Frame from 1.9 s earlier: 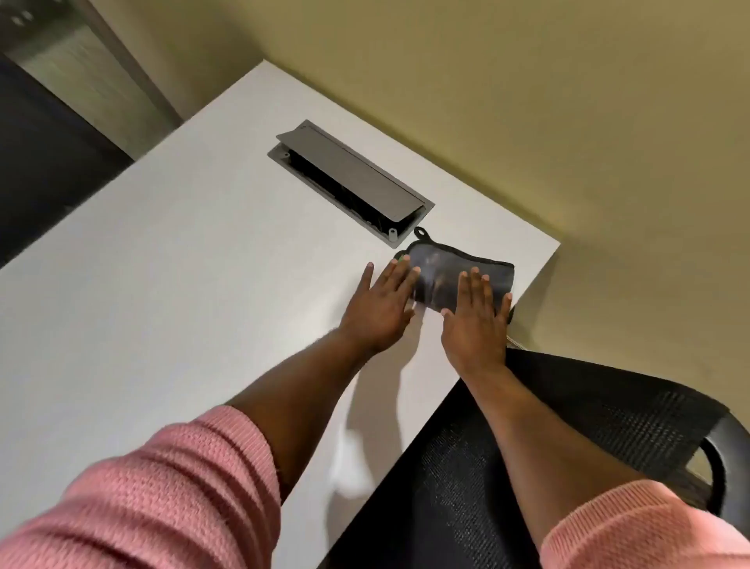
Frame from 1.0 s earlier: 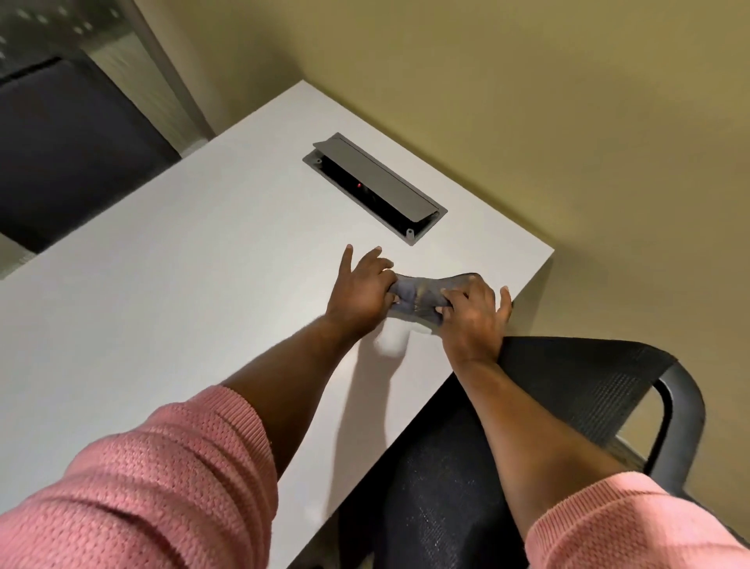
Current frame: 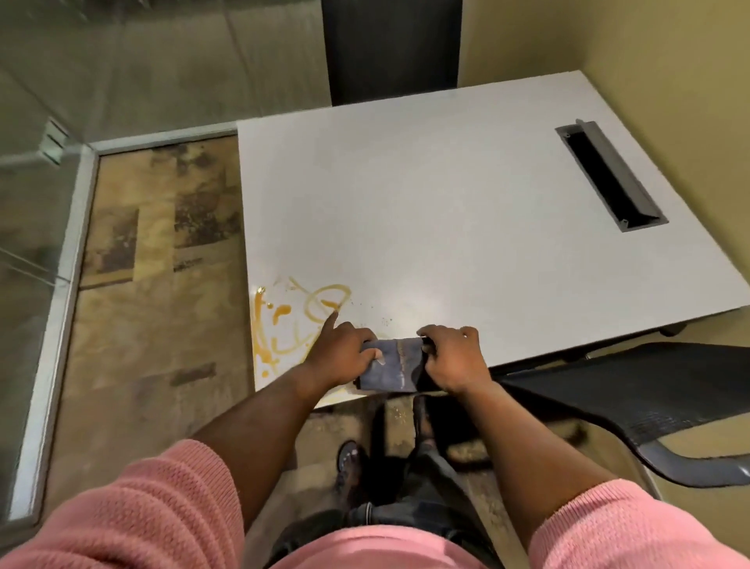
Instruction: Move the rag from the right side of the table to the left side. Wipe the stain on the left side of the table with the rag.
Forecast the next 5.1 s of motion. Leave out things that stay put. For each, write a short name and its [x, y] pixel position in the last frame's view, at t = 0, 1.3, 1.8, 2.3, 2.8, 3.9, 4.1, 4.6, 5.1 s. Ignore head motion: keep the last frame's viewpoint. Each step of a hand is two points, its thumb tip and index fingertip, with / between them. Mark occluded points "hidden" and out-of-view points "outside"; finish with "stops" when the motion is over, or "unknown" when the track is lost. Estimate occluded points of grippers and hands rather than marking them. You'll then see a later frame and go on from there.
dark gray folded rag: [395, 364] [391, 348] [388, 373] [355, 370] [324, 381] [313, 383] [325, 376] [284, 385] [263, 389]
left hand: [376, 346]/[372, 344] [420, 361]/[407, 327] [412, 372]/[390, 344] [378, 363]/[346, 348] [338, 373]/[303, 375] [326, 393]/[308, 422] [338, 383]/[316, 414] [297, 393]/[276, 425] [270, 403]/[248, 428]
right hand: [432, 348]/[419, 334] [434, 322]/[425, 299] [424, 333]/[411, 313] [411, 339]/[396, 316] [379, 370]/[362, 347] [373, 374]/[353, 352] stops

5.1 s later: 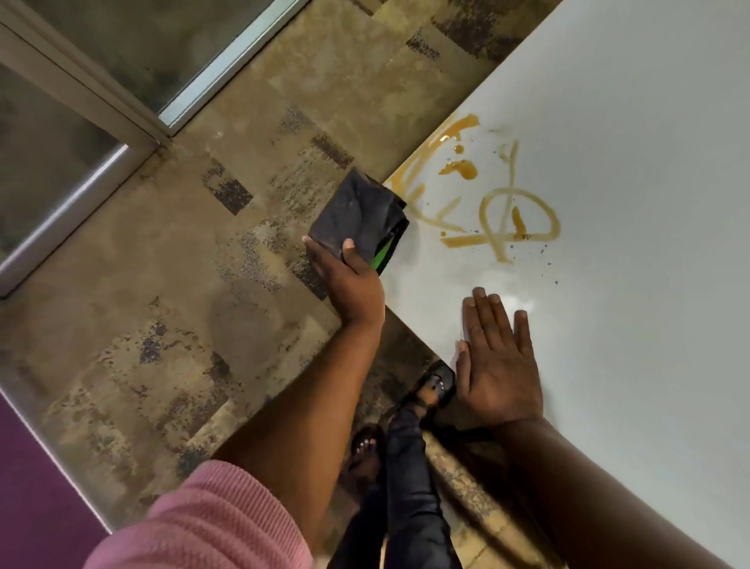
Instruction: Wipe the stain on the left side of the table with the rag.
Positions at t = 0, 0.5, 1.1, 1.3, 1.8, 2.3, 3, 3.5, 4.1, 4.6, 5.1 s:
dark gray folded rag: [359, 223] [369, 224] [389, 222] [439, 233] [482, 244] [515, 245] [559, 254] [560, 227] [541, 234] [557, 267] [585, 202]
left hand: [349, 244]/[310, 241] [354, 238]/[323, 218] [384, 225]/[378, 184] [450, 242]/[454, 196] [482, 267]/[512, 240] [520, 270]/[548, 256] [413, 304]/[447, 271] [420, 266]/[450, 226] stops
right hand: [466, 345]/[475, 300] [463, 343]/[474, 297] [461, 344]/[473, 300] [462, 342]/[472, 303] [460, 345]/[473, 301] [460, 343]/[476, 300] [538, 267]/[561, 233] [536, 225]/[571, 201] [517, 223]/[551, 190] [528, 259]/[579, 240] [558, 176]/[608, 166]

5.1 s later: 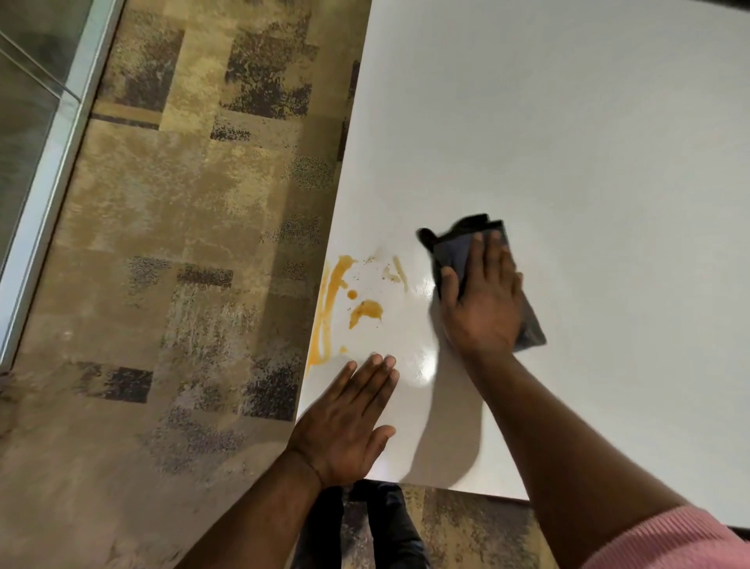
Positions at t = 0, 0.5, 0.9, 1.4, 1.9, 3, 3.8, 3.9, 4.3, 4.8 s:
dark gray folded rag: [483, 284] [496, 313] [429, 318] [383, 331] [367, 369] [351, 316] [342, 390] [339, 411] [344, 359] [337, 414]
left hand: [387, 422]/[387, 367] [388, 422]/[388, 367] [387, 417]/[384, 363] [355, 395]/[336, 346] [425, 377]/[372, 334] [363, 279]/[313, 252] [330, 360]/[288, 348] [327, 379]/[286, 365] [336, 326]/[296, 312] [322, 380]/[283, 370]
right hand: [449, 274]/[478, 241] [470, 298]/[497, 266] [401, 326]/[408, 282] [350, 345]/[364, 295] [440, 340]/[429, 296] [436, 334]/[426, 297] [413, 345]/[423, 296] [411, 346]/[425, 295] [409, 347]/[424, 296] [421, 344]/[424, 294]

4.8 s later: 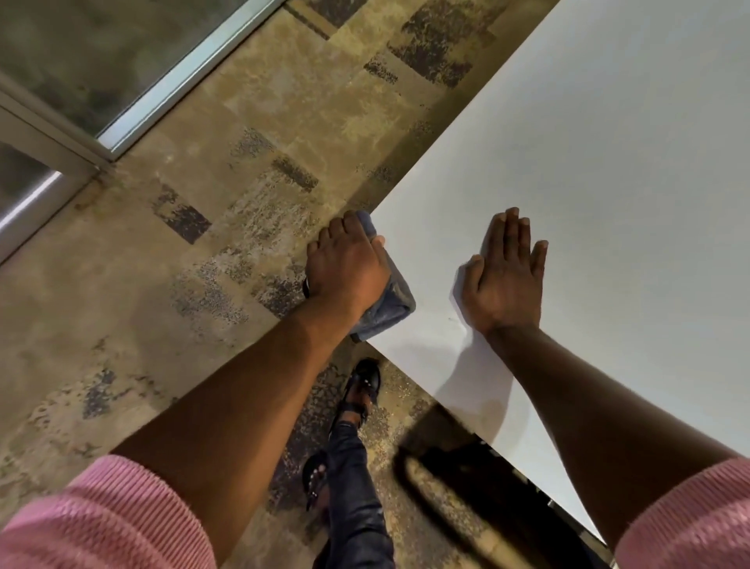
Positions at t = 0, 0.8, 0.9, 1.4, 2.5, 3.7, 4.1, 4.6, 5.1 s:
dark gray folded rag: [368, 279] [350, 300] [352, 298] [389, 333] [451, 383] [458, 184] [450, 183] [393, 286] [391, 303]
left hand: [375, 238]/[346, 215] [350, 256]/[327, 241] [352, 253]/[330, 238] [394, 323]/[341, 320] [483, 372]/[467, 327] [492, 184]/[502, 145] [482, 175]/[473, 128] [429, 298]/[419, 243] [402, 257]/[441, 250]
right hand: [479, 255]/[506, 217] [481, 258]/[508, 216] [481, 259]/[508, 217] [481, 259]/[509, 219] [485, 260]/[510, 219] [479, 257]/[506, 218] [481, 257]/[508, 217] [485, 252]/[506, 226] [425, 339]/[449, 330]

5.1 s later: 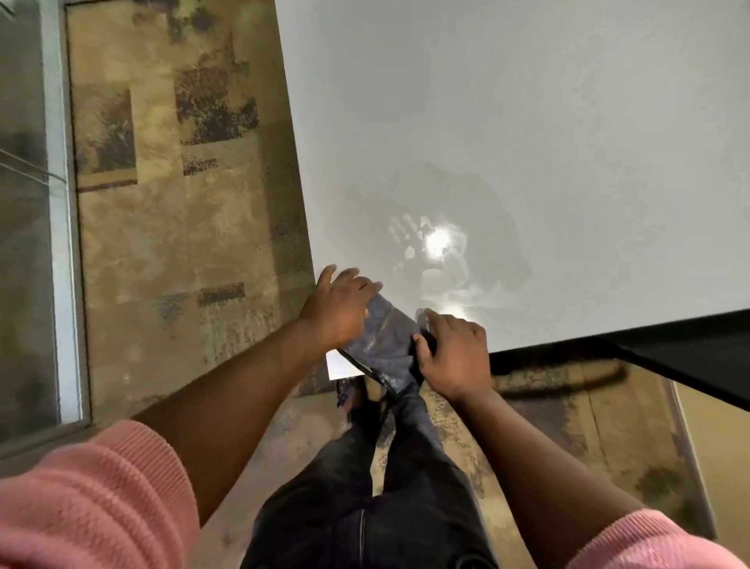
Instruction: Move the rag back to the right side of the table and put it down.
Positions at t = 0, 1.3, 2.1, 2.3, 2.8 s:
dark gray folded rag: [382, 338] [486, 295] outside outside outside
left hand: [361, 308]/[376, 279] [447, 247]/[442, 244] outside outside outside
right hand: [419, 339]/[426, 318] [567, 322]/[561, 302] outside outside outside

